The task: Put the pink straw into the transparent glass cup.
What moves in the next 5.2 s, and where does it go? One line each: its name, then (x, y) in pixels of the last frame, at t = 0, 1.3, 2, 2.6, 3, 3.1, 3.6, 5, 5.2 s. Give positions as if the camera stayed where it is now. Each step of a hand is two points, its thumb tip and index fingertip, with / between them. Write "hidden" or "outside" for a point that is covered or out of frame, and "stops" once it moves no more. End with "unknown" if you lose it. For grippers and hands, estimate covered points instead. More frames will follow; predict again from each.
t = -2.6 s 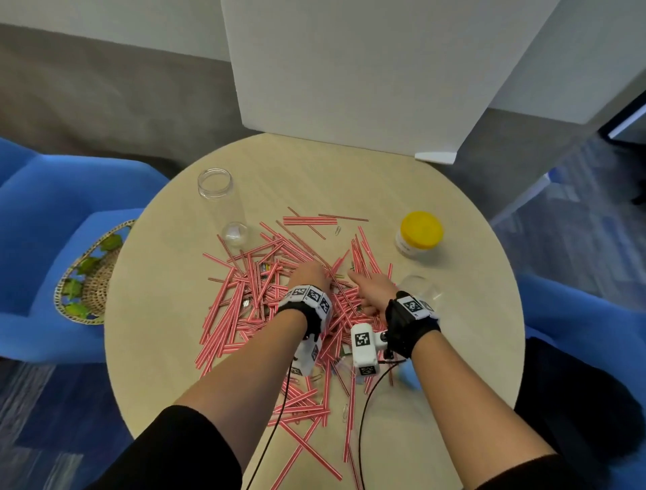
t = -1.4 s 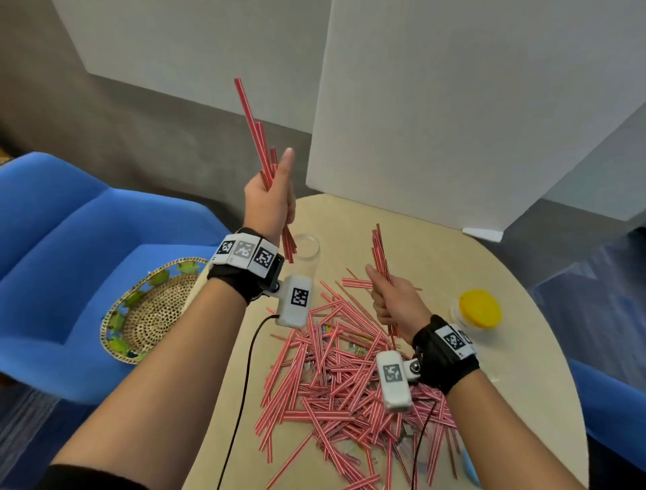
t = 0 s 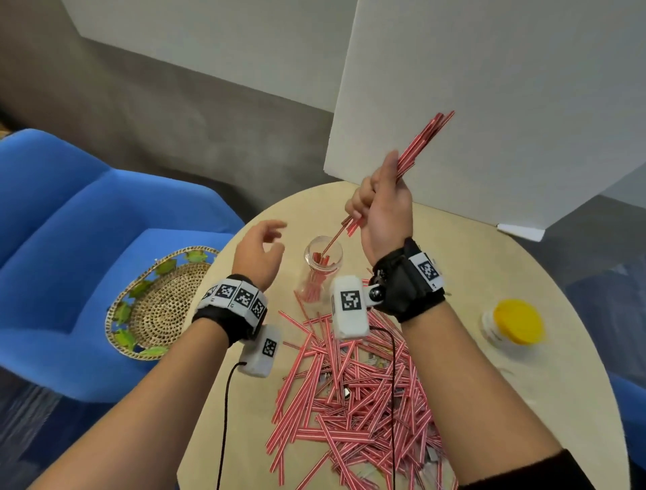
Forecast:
bunch of pink straws: hidden hidden hidden (336, 315) (350, 337) (356, 344) (351, 319) (320, 213) hidden
bunch of pink straws: hidden hidden hidden (380, 342) (410, 321) (405, 328) (427, 325) (411, 318) (410, 317)
left hand: (278, 243)/(285, 227) (324, 346)/(322, 349) (339, 343)/(343, 322) (336, 324)/(349, 318) (352, 343)/(356, 355) (352, 351)/(351, 366) (366, 327)/(369, 332) (331, 199)/(335, 220) (332, 207)/(335, 220)
right hand: (392, 153)/(379, 192) (330, 231)/(329, 233) (350, 379)/(357, 356) (378, 349)/(375, 353) (402, 325)/(395, 309) (400, 333)/(392, 321) (415, 301)/(413, 314) (406, 281)/(392, 315) (408, 277)/(394, 308)

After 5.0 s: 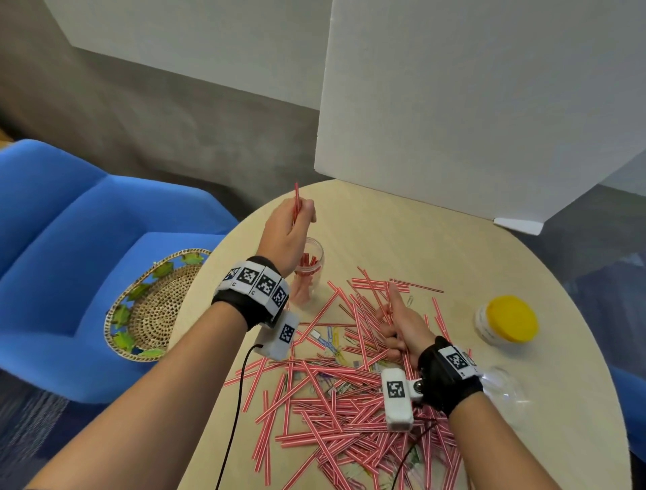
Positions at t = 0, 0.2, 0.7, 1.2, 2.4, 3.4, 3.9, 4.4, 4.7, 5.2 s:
bunch of pink straws: (396, 318) (394, 317) (409, 249) (353, 285) (309, 255) hidden hidden hidden hidden hidden
bunch of pink straws: hidden hidden hidden hidden hidden hidden hidden (299, 351) (316, 392) (335, 413)
bunch of pink straws: hidden hidden hidden hidden hidden hidden hidden (359, 374) (385, 364) (405, 372)
left hand: (308, 200)/(313, 221) (309, 208)/(313, 221) (405, 300)/(391, 283) (347, 267)/(343, 264) (292, 359)/(276, 338) (348, 372)/(341, 366) (306, 357)/(318, 346) (299, 376)/(294, 355) (334, 404)/(328, 383) (355, 435)/(343, 397)
right hand: (390, 281)/(377, 315) (392, 276)/(379, 308) (414, 216)/(396, 246) (347, 247)/(325, 270) (297, 235)/(303, 234) (353, 458)/(346, 409) (335, 422)/(336, 398) (364, 394)/(360, 389) (384, 380)/(379, 380) (391, 385)/(402, 394)

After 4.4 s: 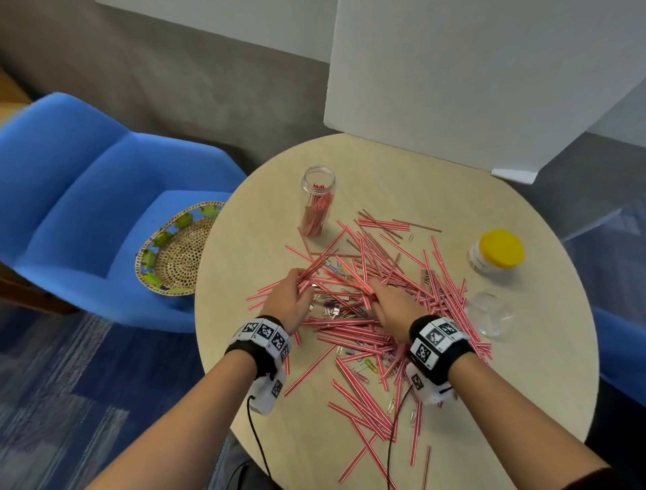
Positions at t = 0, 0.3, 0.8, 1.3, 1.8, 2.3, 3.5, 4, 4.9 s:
bunch of pink straws: (313, 267) (328, 300) (344, 321) (353, 304) (364, 292) (361, 250) (342, 253) (271, 98) (321, 133)
bunch of pink straws: (364, 287) (388, 275) (405, 281) (409, 260) (420, 250) (444, 239) (412, 229) (408, 219) (404, 185)
left hand: (314, 284)/(309, 272) (343, 309)/(338, 294) (361, 336)/(351, 310) (351, 317)/(347, 315) (366, 294)/(356, 297) (352, 268)/(350, 280) (356, 269)/(344, 268) (283, 84)/(287, 119) (322, 136)/(326, 153)
right hand: (369, 303)/(365, 299) (386, 288)/(382, 289) (393, 291)/(402, 300) (399, 260)/(402, 277) (404, 248)/(400, 260) (432, 235)/(429, 259) (400, 221)/(398, 240) (395, 204)/(397, 226) (395, 166)/(397, 190)

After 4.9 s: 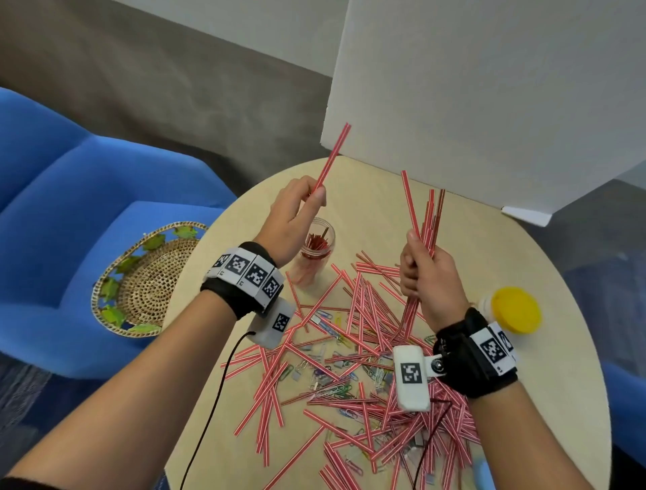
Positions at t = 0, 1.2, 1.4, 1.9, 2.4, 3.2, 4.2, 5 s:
bunch of pink straws: (421, 258) (395, 150) (354, 161) (328, 215) (310, 241) hidden hidden hidden
bunch of pink straws: hidden hidden hidden hidden hidden hidden (396, 339) (369, 279)
left hand: (323, 189)/(325, 206) (284, 306)/(265, 269) (280, 312)/(259, 266) (279, 312)/(258, 269) (279, 312)/(259, 268) (277, 314)/(257, 274) (403, 347)/(398, 328) (380, 272)/(391, 271)
right hand: (412, 232)/(412, 262) (386, 123)/(372, 167) (342, 141)/(339, 180) (316, 201)/(312, 219) (317, 224)/(317, 220) (380, 268)/(380, 261) (411, 359)/(416, 348) (397, 329)/(398, 313)

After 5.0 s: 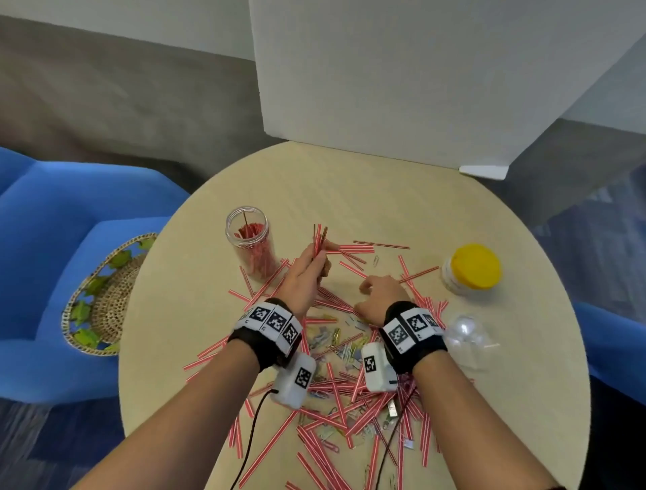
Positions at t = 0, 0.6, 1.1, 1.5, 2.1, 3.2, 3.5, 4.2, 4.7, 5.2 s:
bunch of pink straws: (315, 258) (289, 277) (283, 352) (335, 456) (320, 441) (250, 394) (236, 383) (127, 225) (181, 154) (227, 188)
bunch of pink straws: hidden hidden hidden hidden hidden (306, 453) (295, 447) (340, 324) (300, 164) (323, 185)
left hand: (324, 249)/(337, 246) (294, 279)/(308, 263) (300, 380)/(301, 373) outside/(343, 472) (332, 466)/(325, 446) (263, 350)/(271, 393) (246, 340)/(255, 379) (118, 161)/(146, 163) (177, 84)/(177, 137) (236, 154)/(243, 188)
right hand: (361, 304)/(361, 289) (330, 308)/(331, 302) (361, 292)/(355, 300) (393, 313)/(404, 352) (385, 379)/(382, 398) (308, 467)/(313, 459) (318, 435)/(316, 438) (315, 310)/(304, 324) (283, 124)/(293, 161) (312, 150)/(314, 183)

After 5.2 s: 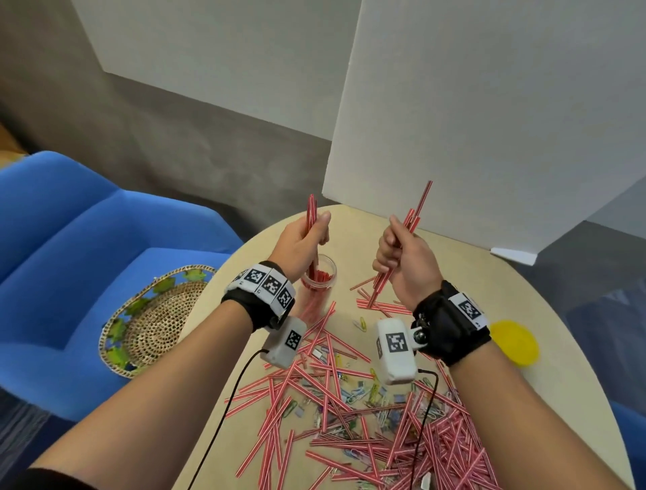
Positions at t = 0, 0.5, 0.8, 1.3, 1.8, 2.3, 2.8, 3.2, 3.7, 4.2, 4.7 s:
bunch of pink straws: (312, 237) (316, 283) hidden hidden hidden hidden hidden hidden hidden hidden hidden
bunch of pink straws: (398, 248) (405, 233) (344, 225) (331, 261) (312, 286) (311, 284) hidden hidden hidden hidden hidden
bunch of pink straws: hidden hidden hidden hidden hidden hidden hidden (271, 415) (277, 401) (286, 393) (307, 385)
bunch of pink straws: hidden hidden hidden hidden hidden hidden hidden (310, 381) (367, 362) (452, 433) (468, 426)
left hand: (327, 212)/(325, 239) (298, 236)/(304, 227) (270, 332)/(249, 299) (268, 341)/(249, 304) (267, 340)/(248, 303) (266, 342)/(247, 304) (271, 342)/(245, 313) (296, 458)/(253, 383) (267, 420)/(266, 416) (272, 417)/(270, 407) (303, 407)/(295, 395)
right hand: (392, 218)/(393, 244) (414, 196)/(402, 224) (345, 190)/(339, 221) (324, 244)/(328, 250) (308, 270)/(310, 276) (314, 259)/(310, 255) (324, 265)/(316, 263) (311, 392)/(314, 376) (362, 364)/(353, 365) (439, 449)/(456, 441) (437, 436)/(468, 444)

